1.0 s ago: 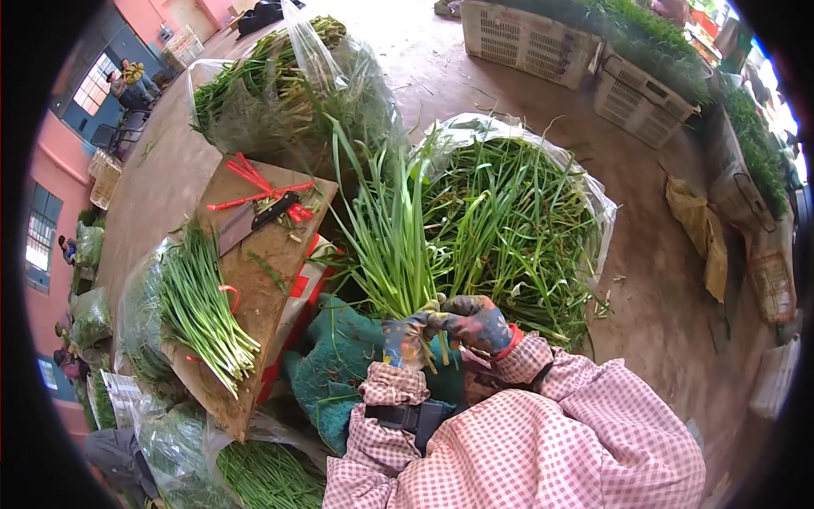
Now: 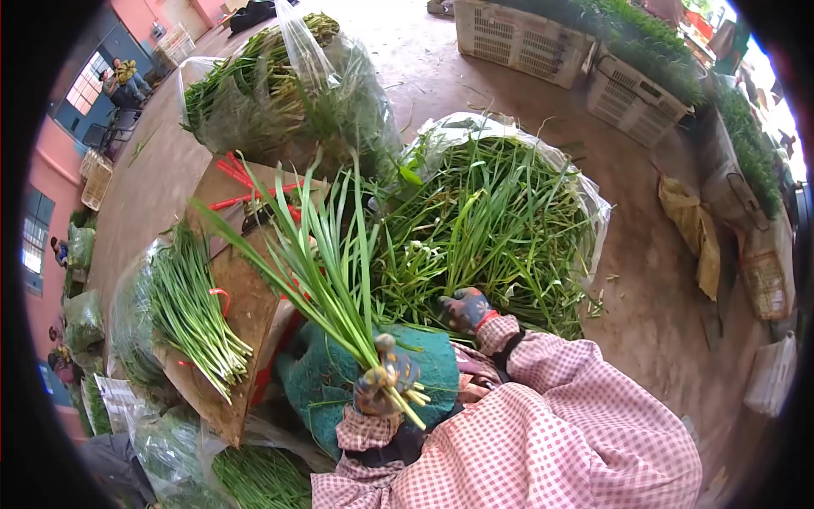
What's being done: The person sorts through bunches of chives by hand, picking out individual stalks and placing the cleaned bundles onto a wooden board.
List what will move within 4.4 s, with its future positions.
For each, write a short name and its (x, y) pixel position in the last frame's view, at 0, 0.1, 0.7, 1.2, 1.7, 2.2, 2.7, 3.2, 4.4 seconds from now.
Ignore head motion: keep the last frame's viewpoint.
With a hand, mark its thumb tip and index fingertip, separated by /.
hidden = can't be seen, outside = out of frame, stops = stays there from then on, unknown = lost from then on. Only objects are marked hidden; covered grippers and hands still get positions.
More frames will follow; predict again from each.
bunch of green chives: (337, 293) (333, 287) (383, 259) (352, 268) (341, 270) (289, 279) (344, 271) (400, 272) (301, 280)
single chive stalk: (458, 242) (462, 243) (431, 292) (400, 300) hidden hidden hidden hidden hidden
single chive stalk: hidden hidden hidden hidden (472, 248) (469, 251) (463, 266) (449, 286) hidden
left hand: (376, 370)/(385, 336) (379, 367)/(384, 337) (406, 312)/(416, 295) (388, 314)/(390, 291) (389, 301)/(374, 285) (331, 328)/(339, 283) (385, 310)/(387, 287) (427, 321)/(435, 315) (338, 329)/(344, 298)
right hand: (438, 301)/(452, 308) (450, 296)/(457, 308) (447, 358)/(444, 360) (495, 297)/(485, 305) (465, 282)/(457, 288) (470, 288)/(475, 296) (477, 307)/(467, 326) (449, 360)/(450, 366) (440, 307)/(450, 317)

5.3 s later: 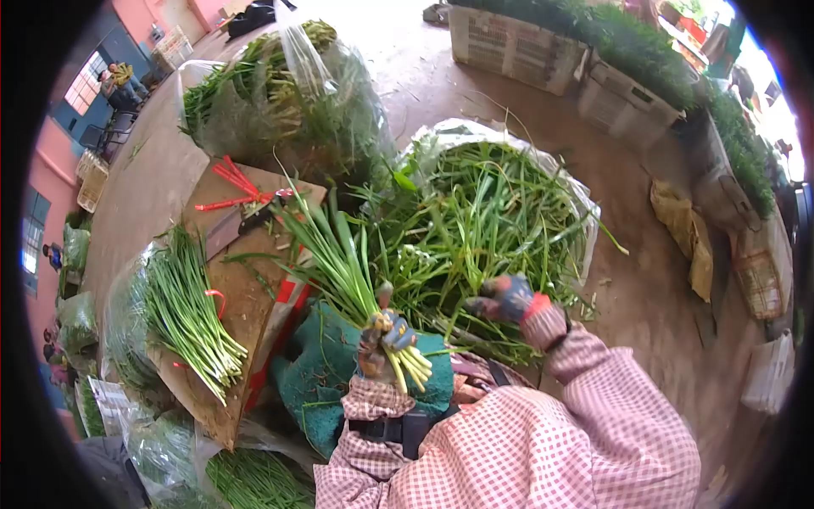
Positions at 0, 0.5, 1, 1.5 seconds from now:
bunch of green chives: (346, 274) (349, 278) (353, 282) (383, 270)
single chive stalk: (473, 261) (464, 269) (450, 274) (428, 284)
left hand: (371, 323)/(387, 287) (385, 315)/(389, 298) (400, 312)/(396, 299) (430, 310)/(433, 314)
right hand: (467, 305)/(475, 306) (493, 299)/(470, 299) (480, 300)/(458, 319) (446, 332)/(447, 338)

